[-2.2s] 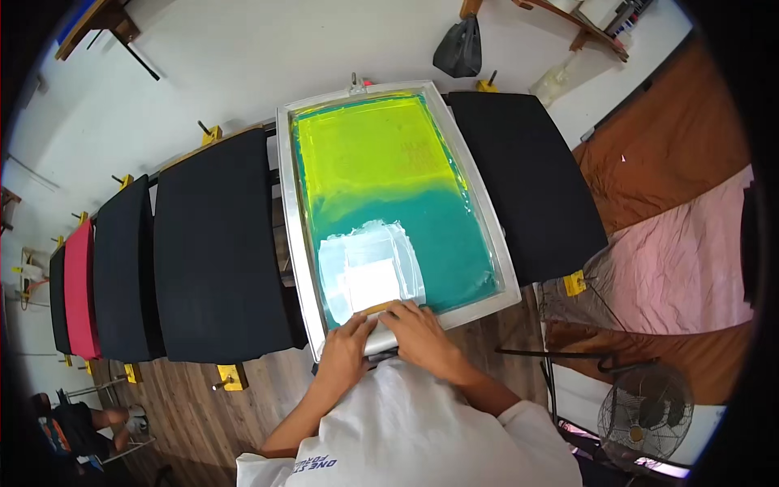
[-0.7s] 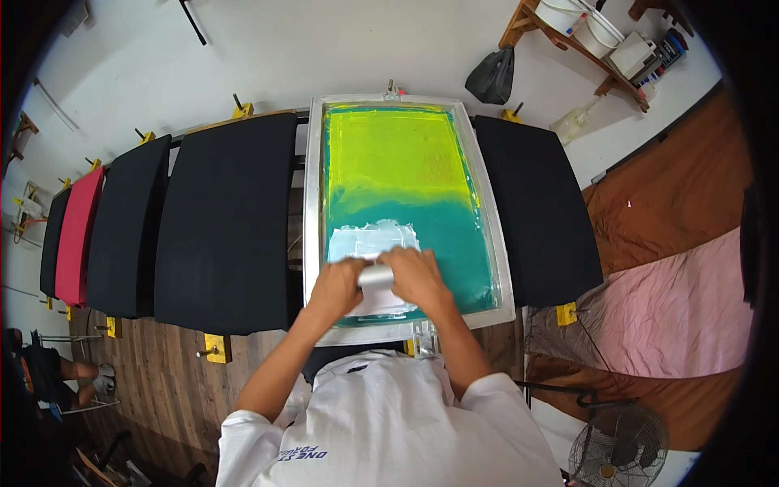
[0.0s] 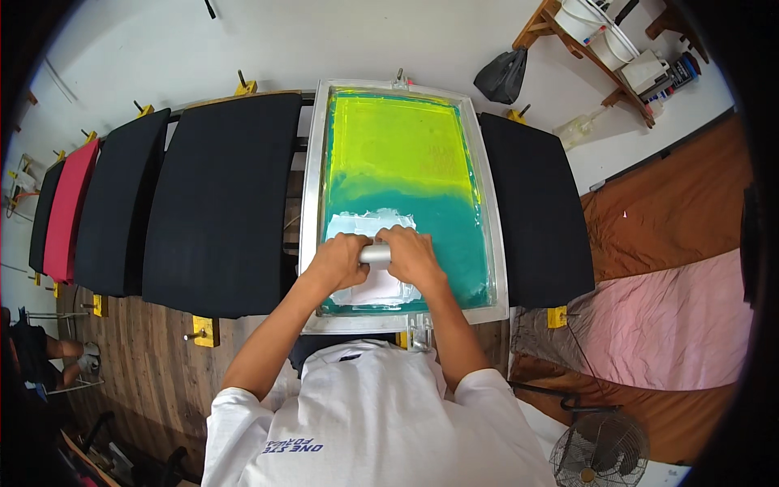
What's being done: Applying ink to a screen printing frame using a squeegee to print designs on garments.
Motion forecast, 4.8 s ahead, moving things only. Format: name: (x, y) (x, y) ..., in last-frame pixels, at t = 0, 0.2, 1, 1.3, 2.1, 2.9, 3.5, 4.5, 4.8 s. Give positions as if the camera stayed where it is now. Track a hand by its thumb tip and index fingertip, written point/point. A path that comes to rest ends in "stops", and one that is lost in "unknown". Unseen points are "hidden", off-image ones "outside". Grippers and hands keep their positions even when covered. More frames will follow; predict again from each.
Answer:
metal-handled squeegee: (375, 253) (378, 278) (380, 314) (379, 261) (373, 270) (369, 299) (368, 304) (376, 317) (373, 255)
left hand: (356, 267)/(368, 248) (355, 298)/(369, 268) (359, 333)/(370, 308) (357, 282)/(368, 260) (348, 288)/(370, 261) (344, 316)/(368, 283) (343, 324)/(368, 292) (354, 340)/(373, 306) (347, 271)/(369, 244)
right hand: (398, 259)/(383, 243) (399, 291)/(383, 266) (401, 326)/(385, 299) (400, 277)/(383, 254) (389, 284)/(379, 262) (389, 304)/(376, 283) (389, 311)/(375, 289) (399, 329)/(383, 305) (393, 264)/(377, 243)

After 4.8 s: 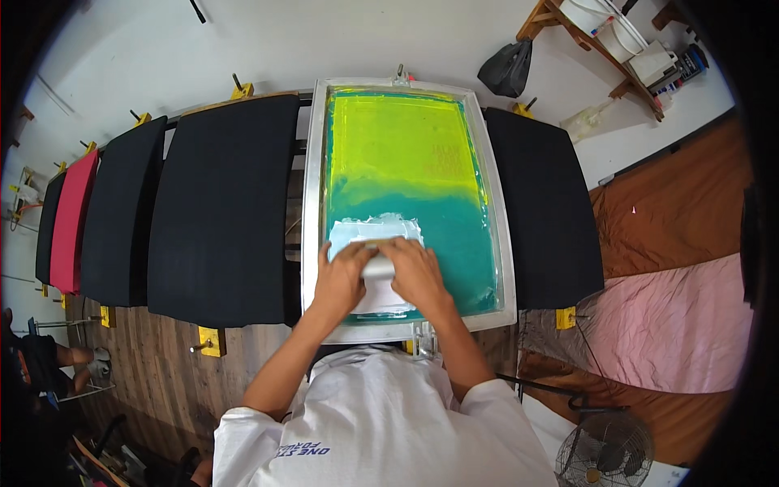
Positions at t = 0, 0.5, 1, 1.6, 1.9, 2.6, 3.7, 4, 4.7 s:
metal-handled squeegee: (379, 262) (383, 324) (378, 282) (378, 286) (377, 283) (378, 294) (380, 323) (377, 253) (389, 290)
left hand: (353, 279)/(374, 251) (359, 344)/(377, 310) (352, 302)/(373, 269) (352, 305)/(375, 275) (350, 305)/(372, 273) (353, 318)/(375, 284) (357, 349)/(379, 315) (354, 266)/(373, 241) (365, 304)/(379, 282)
right hand: (398, 270)/(382, 249) (407, 337)/(391, 311) (399, 289)/(383, 268) (394, 291)/(385, 278) (393, 289)/(386, 276) (398, 305)/(385, 285) (403, 337)/(388, 313) (396, 254)/(384, 245) (412, 296)/(393, 276)

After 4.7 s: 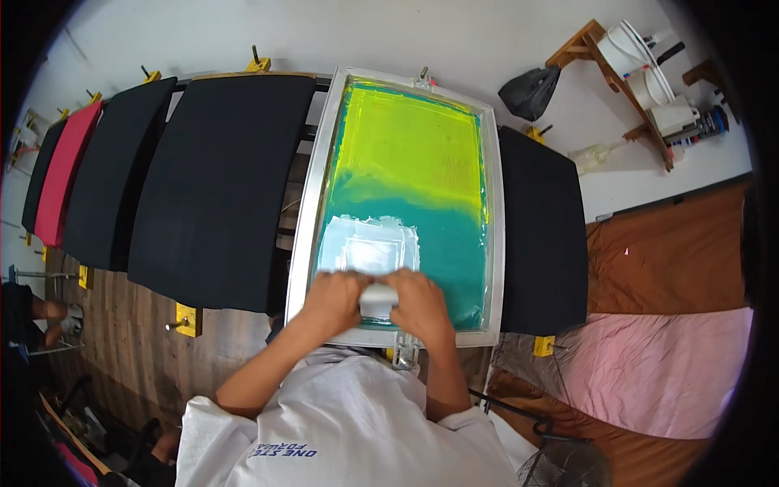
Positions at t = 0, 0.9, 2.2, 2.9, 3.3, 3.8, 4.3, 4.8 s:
metal-handled squeegee: (379, 295) (375, 288) (367, 326) (367, 301) (362, 298) (358, 247) (369, 310) (372, 317)
left hand: (352, 305)/(369, 284) (351, 302)/(368, 278) (341, 336)/(360, 313) (336, 308)/(360, 286) (336, 307)/(361, 284) (334, 251)/(353, 239) (344, 313)/(359, 301) (348, 321)/(365, 304)
right hand: (401, 304)/(384, 281) (398, 305)/(382, 278) (386, 339)/(377, 313) (383, 303)/(373, 286) (382, 301)/(370, 283) (378, 259)/(371, 246) (390, 322)/(377, 303) (393, 323)/(378, 301)

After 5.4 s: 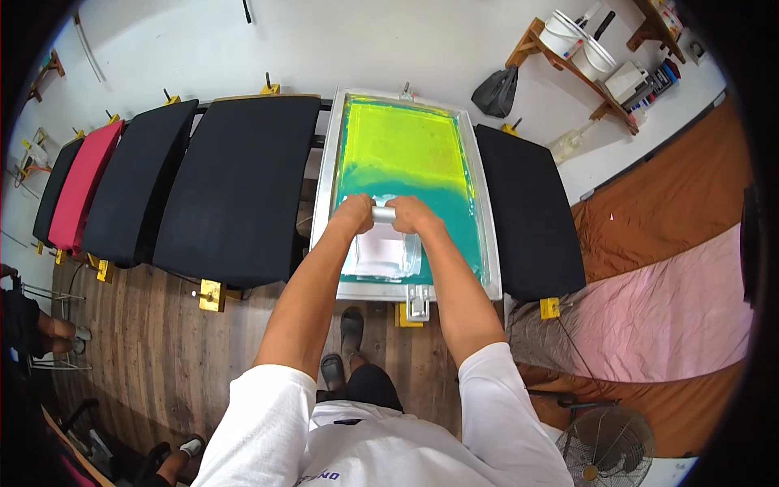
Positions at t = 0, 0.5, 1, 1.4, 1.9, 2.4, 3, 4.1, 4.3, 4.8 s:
metal-handled squeegee: (383, 214) (383, 240) (383, 263) (386, 278) (382, 283) stops
left hand: (362, 217)/(370, 213) (361, 242)/(370, 236) (363, 264)/(374, 255) (377, 293)/(376, 267) (367, 299)/(372, 270) (365, 310)/(346, 265) outside unknown
right hand: (401, 224)/(385, 214) (400, 251)/(386, 237) (399, 273)/(386, 248) (434, 302)/(446, 294) (424, 305)/(414, 314) (423, 300)/(419, 312) (423, 299)/(421, 313) (424, 296)/(420, 305) (420, 294)/(417, 304) (427, 295)/(424, 308)

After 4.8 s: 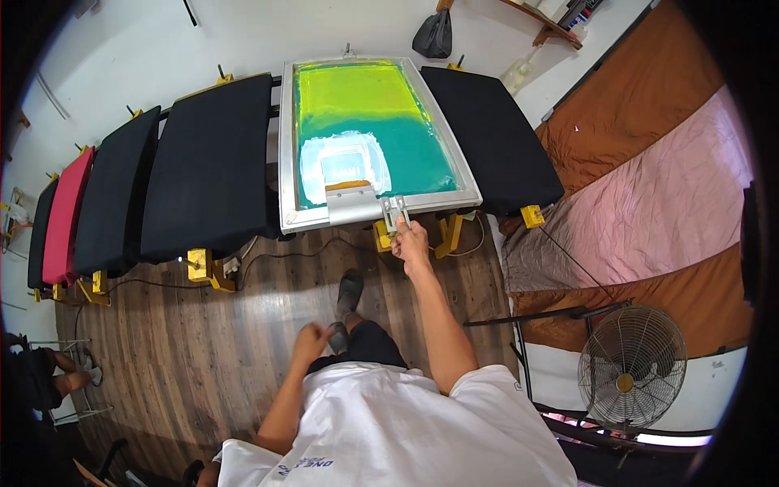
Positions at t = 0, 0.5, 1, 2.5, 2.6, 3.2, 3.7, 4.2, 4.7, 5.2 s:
metal-handled squeegee: (352, 203) (352, 203) (352, 203) (322, 165) (322, 179) (350, 155) (342, 164) (327, 178) (338, 173) (340, 179)
left hand: (331, 330)/(321, 332) (280, 390)/(281, 394) (341, 255)/(330, 235) (309, 184)/(322, 168) (310, 199)/(320, 181) (340, 172)/(350, 158) (335, 179)/(352, 166) (310, 207)/(327, 180) (324, 193)/(342, 171) (326, 204)/(340, 178)
right hand: (398, 215)/(398, 229) (394, 218)/(393, 232) (396, 224)/(395, 240) (342, 177)/(333, 170) (343, 190)/(334, 183) (370, 167)/(359, 160) (365, 181)/(364, 172) (344, 194)/(337, 183) (361, 190)/(349, 173) (362, 192)/(353, 181)

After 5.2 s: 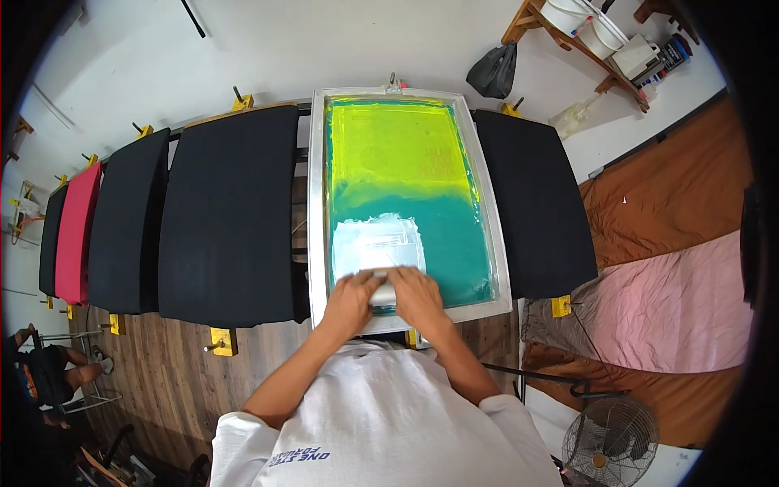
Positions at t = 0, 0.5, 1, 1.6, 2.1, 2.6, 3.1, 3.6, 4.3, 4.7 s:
metal-handled squeegee: (383, 289) (383, 288) (385, 285) (379, 271) (381, 263) (386, 275) (383, 273) (387, 290) (388, 281) (390, 273)
left hand: (365, 302)/(382, 276) (361, 303)/(382, 277) (366, 306)/(383, 277) (362, 287)/(378, 261) (361, 277)/(377, 255) (366, 290)/(384, 264) (361, 288)/(381, 264) (363, 306)/(381, 279) (374, 288)/(385, 265) (371, 284)/(385, 259)
right hand: (404, 292)/(395, 279) (404, 296)/(394, 278) (406, 290)/(394, 276) (399, 275)/(387, 261) (402, 268)/(389, 255) (407, 283)/(395, 265) (404, 279)/(391, 263) (406, 294)/(393, 277) (409, 289)/(394, 265) (410, 279)/(395, 257)

